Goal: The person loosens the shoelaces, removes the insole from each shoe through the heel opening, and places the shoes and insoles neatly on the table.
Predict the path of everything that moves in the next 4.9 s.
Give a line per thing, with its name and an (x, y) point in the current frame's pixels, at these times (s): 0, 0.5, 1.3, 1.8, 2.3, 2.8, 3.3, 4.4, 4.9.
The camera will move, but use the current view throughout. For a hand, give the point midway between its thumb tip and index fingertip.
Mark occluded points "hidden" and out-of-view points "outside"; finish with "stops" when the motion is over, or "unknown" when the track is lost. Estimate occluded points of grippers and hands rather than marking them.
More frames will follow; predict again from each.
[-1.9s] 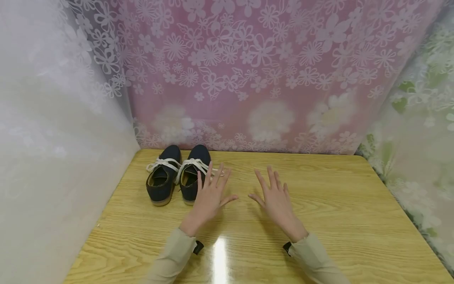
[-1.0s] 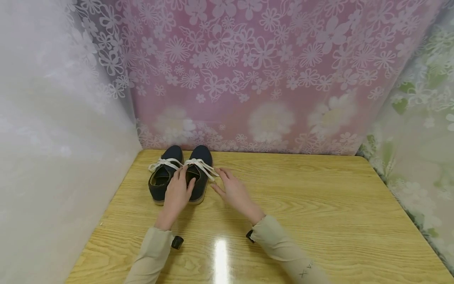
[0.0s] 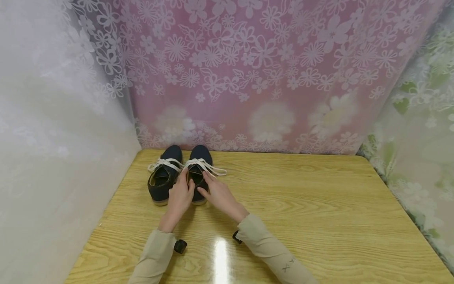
navy canvas shoe: (199, 174) (208, 175) (214, 179) (215, 179) (218, 178) (219, 180) (221, 185) (225, 190) (231, 195)
white shoelace: (199, 163) (207, 164) (211, 169) (214, 168) (218, 169) (219, 174) (222, 181) (227, 187) (232, 191)
left hand: (195, 173) (206, 175) (218, 183) (208, 168) (215, 172) (219, 177) (223, 183) (221, 181) (225, 186)
right hand: (206, 179) (218, 180) (225, 184) (227, 184) (233, 184) (241, 185) (246, 187) (246, 187) (251, 191)

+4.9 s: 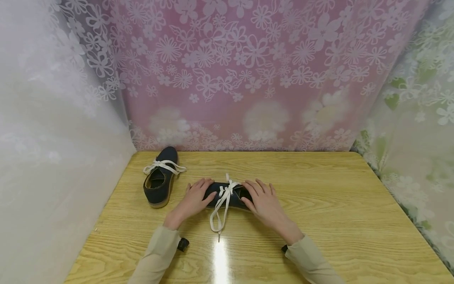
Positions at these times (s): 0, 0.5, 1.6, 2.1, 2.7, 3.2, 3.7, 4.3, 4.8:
navy canvas shoe: (226, 195) (230, 198) (239, 202) (240, 204) (240, 203) (239, 204) hidden hidden hidden
white shoelace: (228, 191) (232, 193) (242, 198) (242, 200) (242, 199) (243, 199) (241, 202) stops
left hand: (221, 187) (226, 191) (235, 198) (240, 198) stops
right hand: (247, 191) (251, 191) (260, 196) (259, 193) (253, 193) (255, 187) (246, 193) (247, 210) (249, 196)

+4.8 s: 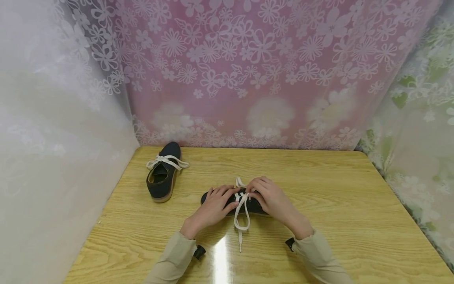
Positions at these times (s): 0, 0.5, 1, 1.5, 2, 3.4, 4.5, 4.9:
right hand: (252, 194) (246, 200) (245, 200) (245, 204) (248, 195) (253, 190) (256, 192) (252, 193)

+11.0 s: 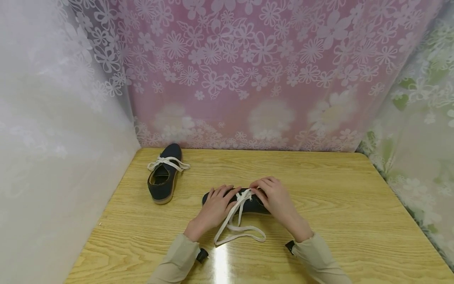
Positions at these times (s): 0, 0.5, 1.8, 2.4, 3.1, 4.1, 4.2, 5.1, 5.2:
white shoelace: (240, 204) (241, 200) (243, 195) stops
right hand: (255, 189) (255, 182) (261, 172) (259, 172) (254, 195) (255, 194) (257, 194) (255, 186) (255, 185)

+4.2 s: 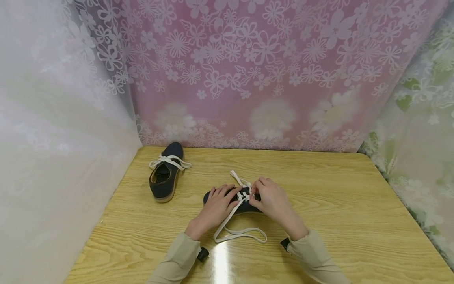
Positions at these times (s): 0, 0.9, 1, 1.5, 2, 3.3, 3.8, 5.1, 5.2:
white shoelace: (243, 197) (244, 196) (244, 195) (246, 196) (246, 196) (247, 196) (248, 194) (251, 189) (252, 189)
right hand: (258, 194) (257, 186) (256, 185) (256, 188) (255, 184) (257, 187) (261, 183) (271, 169) (272, 169)

